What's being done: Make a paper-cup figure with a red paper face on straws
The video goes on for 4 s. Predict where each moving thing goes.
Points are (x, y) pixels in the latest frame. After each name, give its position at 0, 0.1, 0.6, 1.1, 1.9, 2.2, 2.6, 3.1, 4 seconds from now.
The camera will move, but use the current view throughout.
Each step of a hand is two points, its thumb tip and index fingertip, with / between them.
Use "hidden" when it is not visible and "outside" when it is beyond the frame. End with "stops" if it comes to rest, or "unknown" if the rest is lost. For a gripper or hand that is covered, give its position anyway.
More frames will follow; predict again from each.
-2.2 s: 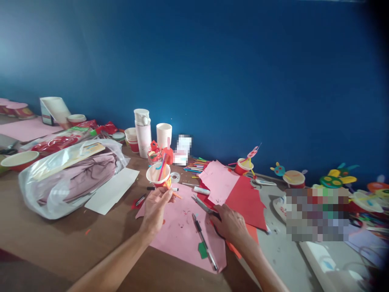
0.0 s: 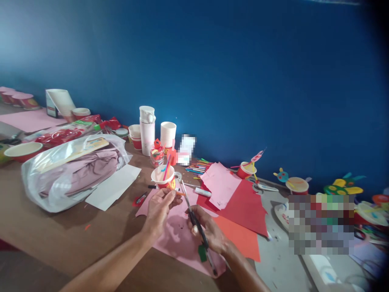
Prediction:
paper-cup figure with red face on straws: (163, 178) (164, 178) (164, 178) (165, 179) (164, 177) (168, 179) (190, 193) (190, 191) (179, 196)
black-handled scissors: (192, 215) (192, 215) (194, 216) (194, 217) (207, 217) (206, 217) (215, 221) stops
left hand: (176, 191)/(176, 193) (176, 191)/(176, 193) (176, 192)/(175, 193) (176, 192)/(176, 194) (178, 193)/(178, 198) (181, 197)/(181, 201) (177, 215)/(179, 218) (173, 191)/(176, 201) (177, 194)/(176, 186)
right hand: (190, 229)/(188, 218) (190, 229)/(188, 218) (191, 229)/(189, 218) (190, 230)/(188, 220) (216, 227)/(212, 222) (210, 220)/(206, 214) (200, 201)/(197, 180) (193, 202)/(190, 190) (180, 207)/(181, 196)

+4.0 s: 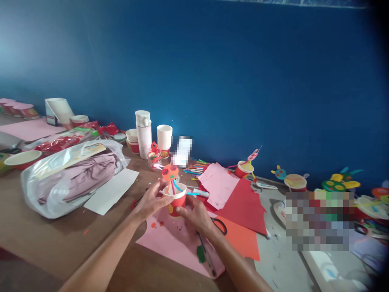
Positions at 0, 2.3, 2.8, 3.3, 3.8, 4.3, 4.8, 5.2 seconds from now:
paper-cup figure with red face on straws: (176, 198) hidden (173, 189) stops
small black pen cap: (139, 202) (139, 202) (139, 202) (139, 202) (139, 202) (140, 200) (134, 192) (139, 191)

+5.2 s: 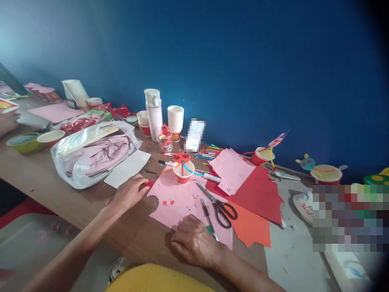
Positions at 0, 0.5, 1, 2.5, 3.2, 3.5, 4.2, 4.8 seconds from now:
black pen with clear barrel: (208, 219) (208, 219) (216, 230) (217, 220) (211, 228) (216, 229) (221, 226) (221, 201)
small red paper square: (148, 185) (147, 187) (145, 188) (189, 193) (190, 205) (191, 202) (177, 199) (179, 197)
left hand: (147, 185)/(149, 184) (147, 187)/(144, 186) (148, 191)/(147, 187) (188, 197)/(192, 195) (187, 208)/(194, 204) (188, 204)/(193, 200) (175, 200)/(181, 191) (194, 209)/(197, 213)
right hand: (175, 240)/(177, 245) (174, 241)/(177, 244) (204, 201)/(210, 209) (222, 230)/(211, 226) (213, 234)/(211, 231) (212, 234)/(210, 232) (218, 235)/(215, 231) (216, 205)/(219, 202)

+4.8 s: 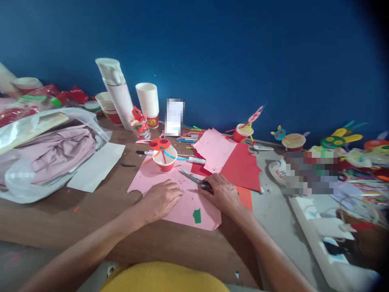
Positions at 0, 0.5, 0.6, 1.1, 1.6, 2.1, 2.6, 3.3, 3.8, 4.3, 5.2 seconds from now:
black-handled scissors: (201, 182) (215, 187) (216, 189) (220, 188) (220, 187) (217, 187) (214, 189) (218, 190) (215, 192) stops
black pen with clear barrel: (205, 184) (220, 190) (221, 191) (225, 191) (224, 188) (221, 190) (219, 191) (221, 192) (220, 183) (216, 188) (213, 190)
small black pen cap: (128, 165) (128, 165) (128, 165) (128, 165) (128, 165) (128, 165) (129, 165) (130, 163) hidden hidden (159, 186)
white glue stick: (197, 161) (197, 161) (197, 161) (197, 161) (197, 161) (197, 161) (197, 161) (197, 161) (197, 161) (181, 170) (138, 196)
left hand: (180, 196)/(184, 199) (188, 220)/(191, 199) (188, 218)/(191, 198) (192, 213)/(194, 194) (186, 233)/(193, 206) (189, 228)/(193, 206) (132, 168)/(136, 167) (132, 164)/(133, 166) (173, 191)/(179, 190) (199, 163)/(204, 164) (138, 199)/(139, 192)
right hand: (202, 188)/(205, 184) (223, 192)/(219, 187) (225, 194)/(220, 189) (227, 192)/(224, 189) (223, 191)/(223, 188) (221, 190)/(220, 188) (221, 193)/(218, 190) (223, 194)/(220, 191) (214, 184)/(216, 182) (218, 189)/(212, 187) (208, 192)/(207, 185)

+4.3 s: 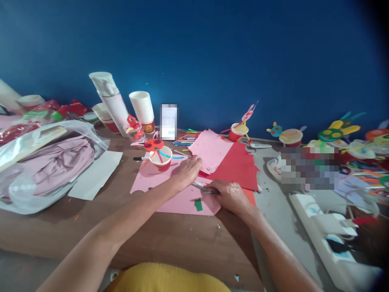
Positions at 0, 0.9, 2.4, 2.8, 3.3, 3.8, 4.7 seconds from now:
black pen with clear barrel: (213, 190) (208, 192) (174, 197) (161, 173) (159, 182) stops
white glue stick: (177, 173) (136, 201) (148, 209) (146, 206) (147, 210) (149, 210) (150, 208)
left hand: (195, 166)/(200, 166) (134, 205)/(135, 198) (143, 211)/(146, 202) (142, 209)/(144, 199) (142, 210)/(145, 200) (143, 211)/(144, 204) (145, 210)/(146, 204)
right hand: (215, 191)/(209, 190) (203, 194)/(203, 188) (173, 183)/(166, 172) (153, 174)/(148, 176) (148, 185)/(149, 187) (151, 186)/(151, 187) (149, 187)/(144, 185)

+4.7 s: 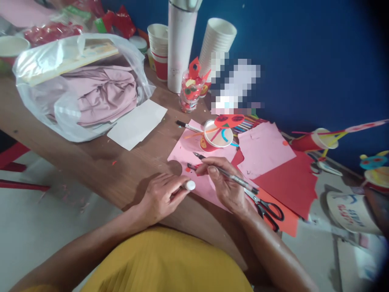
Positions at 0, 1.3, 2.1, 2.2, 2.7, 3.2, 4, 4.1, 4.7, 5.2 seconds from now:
black pen with clear barrel: (226, 173) (208, 190) (206, 187) (206, 187) (205, 186) (205, 186) (210, 183) (214, 180) (217, 177) (211, 155)
white glue stick: (190, 186) hidden hidden hidden hidden (189, 183) (187, 181) (185, 179) (189, 183) (188, 183)
left hand: (187, 187)/(191, 183) (173, 187)/(192, 180) (173, 187)/(192, 180) (173, 187)/(192, 180) (174, 188)/(193, 183) (174, 187)/(191, 178) (185, 185)/(192, 177) stops
right hand: (206, 169)/(200, 164) (194, 189)/(191, 181) (193, 188)/(189, 178) (192, 187)/(189, 178) (192, 187)/(190, 176) (190, 187)/(190, 177) (194, 190)/(194, 175) (198, 185)/(197, 172) (202, 175)/(201, 169) (198, 160)/(192, 158)

